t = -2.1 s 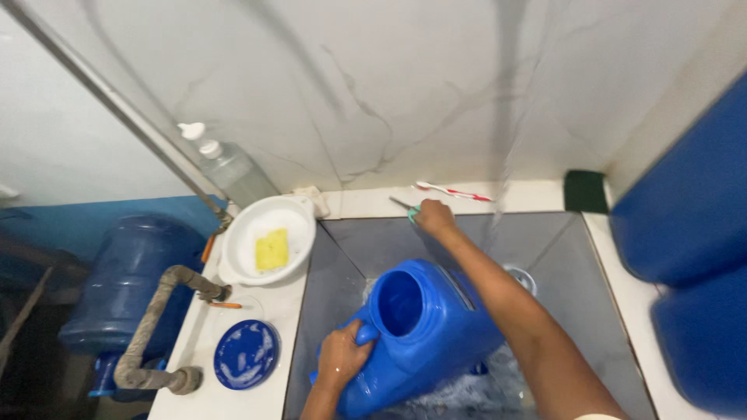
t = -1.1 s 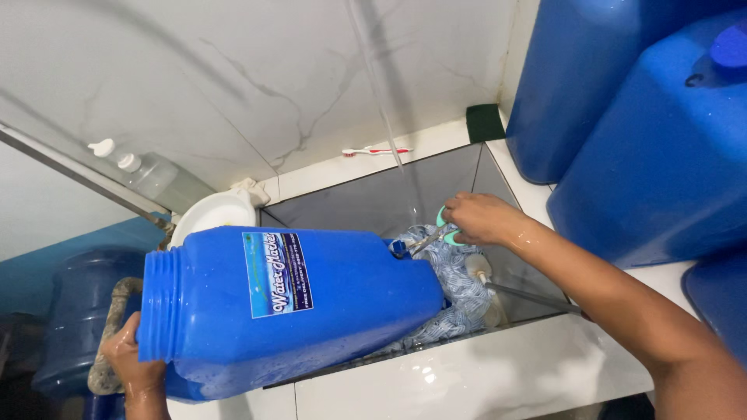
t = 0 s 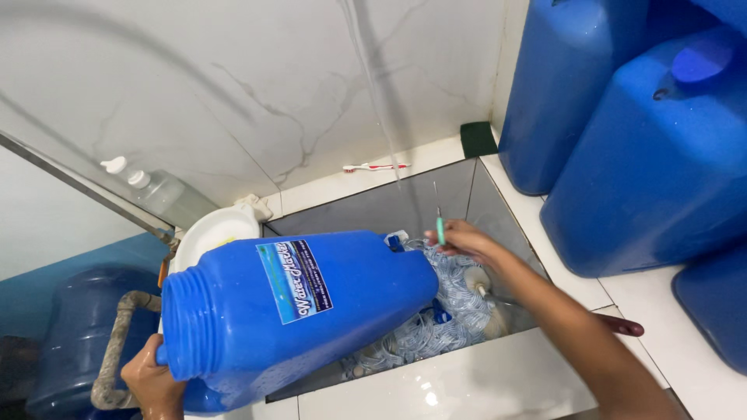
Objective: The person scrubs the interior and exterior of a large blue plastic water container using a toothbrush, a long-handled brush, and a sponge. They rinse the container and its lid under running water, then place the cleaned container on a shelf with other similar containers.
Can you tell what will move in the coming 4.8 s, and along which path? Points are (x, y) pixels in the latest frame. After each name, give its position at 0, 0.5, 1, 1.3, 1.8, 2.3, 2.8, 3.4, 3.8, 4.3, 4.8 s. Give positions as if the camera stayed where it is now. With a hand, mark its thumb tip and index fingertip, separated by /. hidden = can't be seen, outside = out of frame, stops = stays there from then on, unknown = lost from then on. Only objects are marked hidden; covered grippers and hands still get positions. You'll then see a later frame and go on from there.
large blue water container: (298, 313) (302, 316) (309, 319) (354, 300) (374, 279) (382, 268) (382, 265) (383, 264) (406, 254) (372, 263) (354, 272)
green-handled scissors: (440, 222) (405, 225) (444, 200) (430, 187) (424, 148) stops
left hand: (187, 341)/(172, 347) (189, 357)/(172, 353) (199, 348)/(184, 339) (295, 313)/(282, 309) (348, 265)/(336, 261) (390, 251)/(378, 246) (387, 255)/(377, 245) (376, 235)/(363, 234) (426, 215)/(417, 199) (375, 258)/(362, 251) (325, 262)/(314, 269)
right hand: (429, 237)/(433, 240) (402, 242)/(405, 237) (459, 203)/(461, 202) (440, 185)/(446, 190) (402, 179)/(402, 183) (386, 161)/(381, 172) (383, 167)/(381, 175) (383, 163)/(382, 174) (391, 155)/(384, 161) (386, 168)/(384, 162) (383, 172)/(382, 168)

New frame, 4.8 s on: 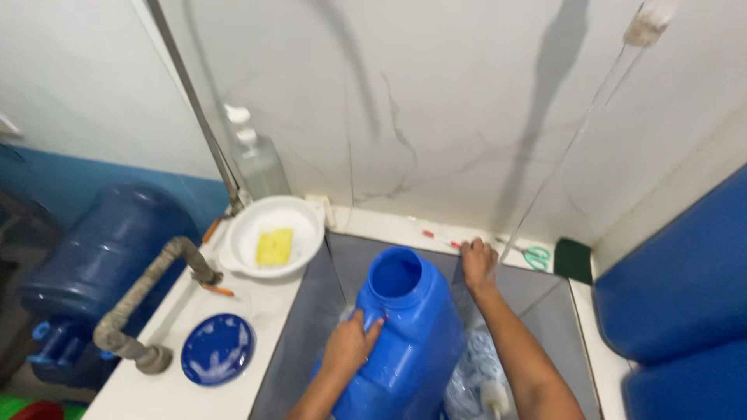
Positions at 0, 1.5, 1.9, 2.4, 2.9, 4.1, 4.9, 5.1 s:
large blue water container: (403, 344) (403, 333) (393, 342) (397, 338) (445, 355) (470, 346) (434, 293) (449, 339)
red and white toothbrush: (451, 243) (420, 297) (417, 302) (432, 232) stops
left hand: (381, 318)/(362, 316) (406, 304)/(387, 299) (371, 304)/(356, 307) (373, 312)/(357, 318) (462, 346)/(442, 332) (495, 302)/(476, 300) (330, 319)/(351, 329) (326, 354)/(345, 359)
right hand: (468, 252)/(467, 247) (451, 331)/(431, 299) (445, 315)/(421, 293) (455, 255)/(448, 254) (497, 258)/(487, 266) (495, 297)/(498, 283) (506, 214)/(527, 182) (514, 234)/(533, 226)

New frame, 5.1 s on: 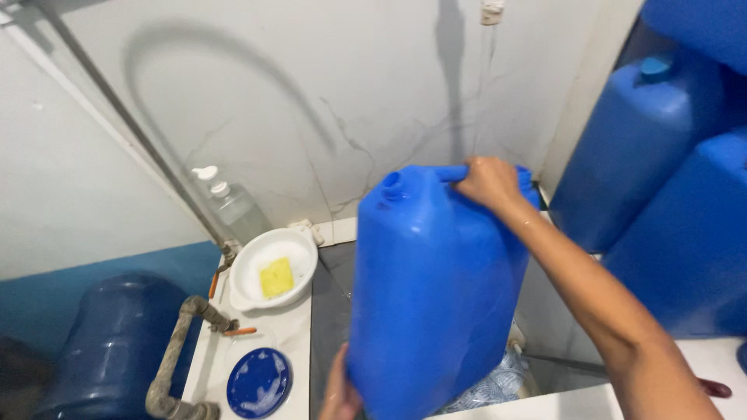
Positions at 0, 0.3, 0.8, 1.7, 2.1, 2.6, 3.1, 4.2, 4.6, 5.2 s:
large blue water container: (438, 286) (383, 261) (387, 265) (442, 272) (447, 229) (435, 311) (443, 295) (438, 305) (445, 306) (434, 305)
long-handled bottle brush: (584, 366) (584, 366) (584, 366) (584, 366) (584, 366) (584, 366) (591, 355) hidden hidden (498, 288)
left hand: (344, 345)/(362, 345) (281, 330)/(300, 329) (281, 341)/(299, 334) (342, 248)/(328, 223) (524, 184)/(496, 142) (422, 272)/(403, 265) (436, 270)/(424, 260) (433, 273)/(427, 261) (439, 282)/(436, 268) (430, 311)/(423, 304)
right hand: (453, 181)/(465, 171) (442, 160)/(456, 138) (435, 163)/(453, 141) (486, 264)/(480, 250) (475, 271)/(473, 260) (446, 263)/(442, 248) (628, 377)/(653, 339) unknown

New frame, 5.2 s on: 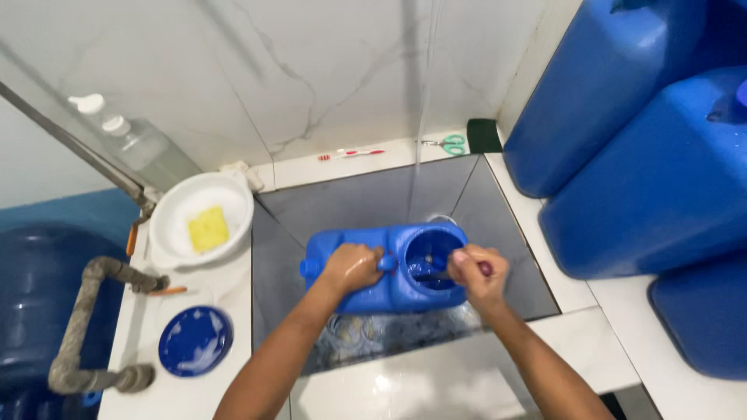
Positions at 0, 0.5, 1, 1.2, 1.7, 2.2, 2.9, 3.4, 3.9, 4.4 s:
large blue water container: (385, 271) (389, 286) (383, 277) (384, 276) (392, 279) (396, 269) (397, 273) (396, 272) (385, 268) (415, 257)
long-handled bottle brush: (449, 275) (449, 266) (484, 285) (454, 275) (456, 254) (619, 221) (495, 291) (493, 312) stops
left hand: (381, 278)/(374, 270) (379, 287)/(376, 276) (372, 281)/(368, 270) (377, 275)/(371, 266) (385, 264)/(376, 257) (404, 228)/(390, 228) (397, 228)/(390, 228) (402, 226)/(383, 224) (380, 235)/(360, 229) (438, 214)/(430, 202)
right hand: (462, 260)/(467, 279) (441, 273)/(456, 287) (447, 289)/(464, 304) (434, 283)/(450, 296) (498, 228)/(500, 242) outside (559, 276)/(546, 288) (407, 176)/(398, 182) (407, 159)/(402, 170) (412, 155)/(403, 162)

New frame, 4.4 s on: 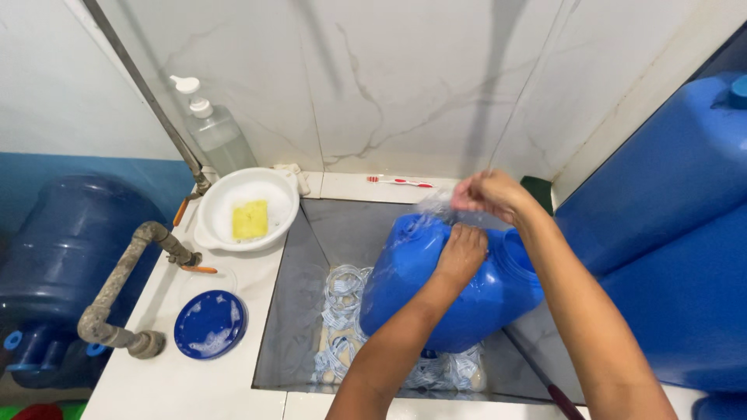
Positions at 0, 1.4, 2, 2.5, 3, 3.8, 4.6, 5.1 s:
large blue water container: (449, 286) (394, 264) (343, 233) (357, 216) (443, 248) (525, 243) (522, 254) (520, 255)
orange valve lever: (201, 270) (201, 270) (201, 270) (201, 270) (201, 270) (189, 248) stops
left hand: (482, 249)/(477, 235) (279, 311)/(308, 309) (206, 297)/(240, 290) (215, 290)/(243, 283) (296, 211)/(299, 188) (168, 222)/(174, 226) (182, 243)/(163, 231) (180, 241)/(164, 232)
right hand: (471, 186)/(461, 191) (462, 149)/(474, 130) (456, 135)/(471, 130) (462, 127)/(482, 124) (481, 249)/(467, 242) (449, 268)/(438, 261) (442, 271)/(433, 261) (440, 273)/(433, 262)

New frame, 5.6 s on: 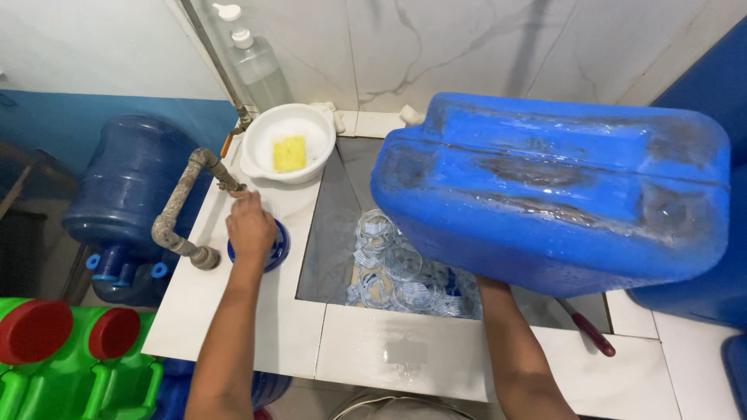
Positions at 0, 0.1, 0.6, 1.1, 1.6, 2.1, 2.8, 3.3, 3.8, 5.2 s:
large blue water container: (549, 192) (540, 192) (482, 148) (536, 176) (472, 244) (484, 231) (420, 243) (391, 239) (393, 225) (396, 226)
dark green scouring pad: (586, 133) (586, 133) (586, 133) (586, 133) (586, 133) (586, 133) (581, 140) (507, 175) hidden hidden
left hand: (261, 211)/(251, 190) (270, 210)/(258, 192) (318, 174)/(325, 163) (241, 155)/(231, 133) (460, 233)/(461, 210) (501, 185)/(505, 162) (345, 243)/(347, 214) (294, 267)/(292, 241) (297, 266)/(296, 244) (316, 264)/(316, 238)
right hand: (474, 211)/(469, 201) (476, 212)/(471, 202) (485, 201)/(477, 190) (602, 206)/(608, 193) (478, 226)/(487, 194) (493, 143)/(485, 147) (574, 148)/(577, 147) (513, 187)/(496, 190) (495, 200)/(470, 209) (512, 190)/(488, 195)

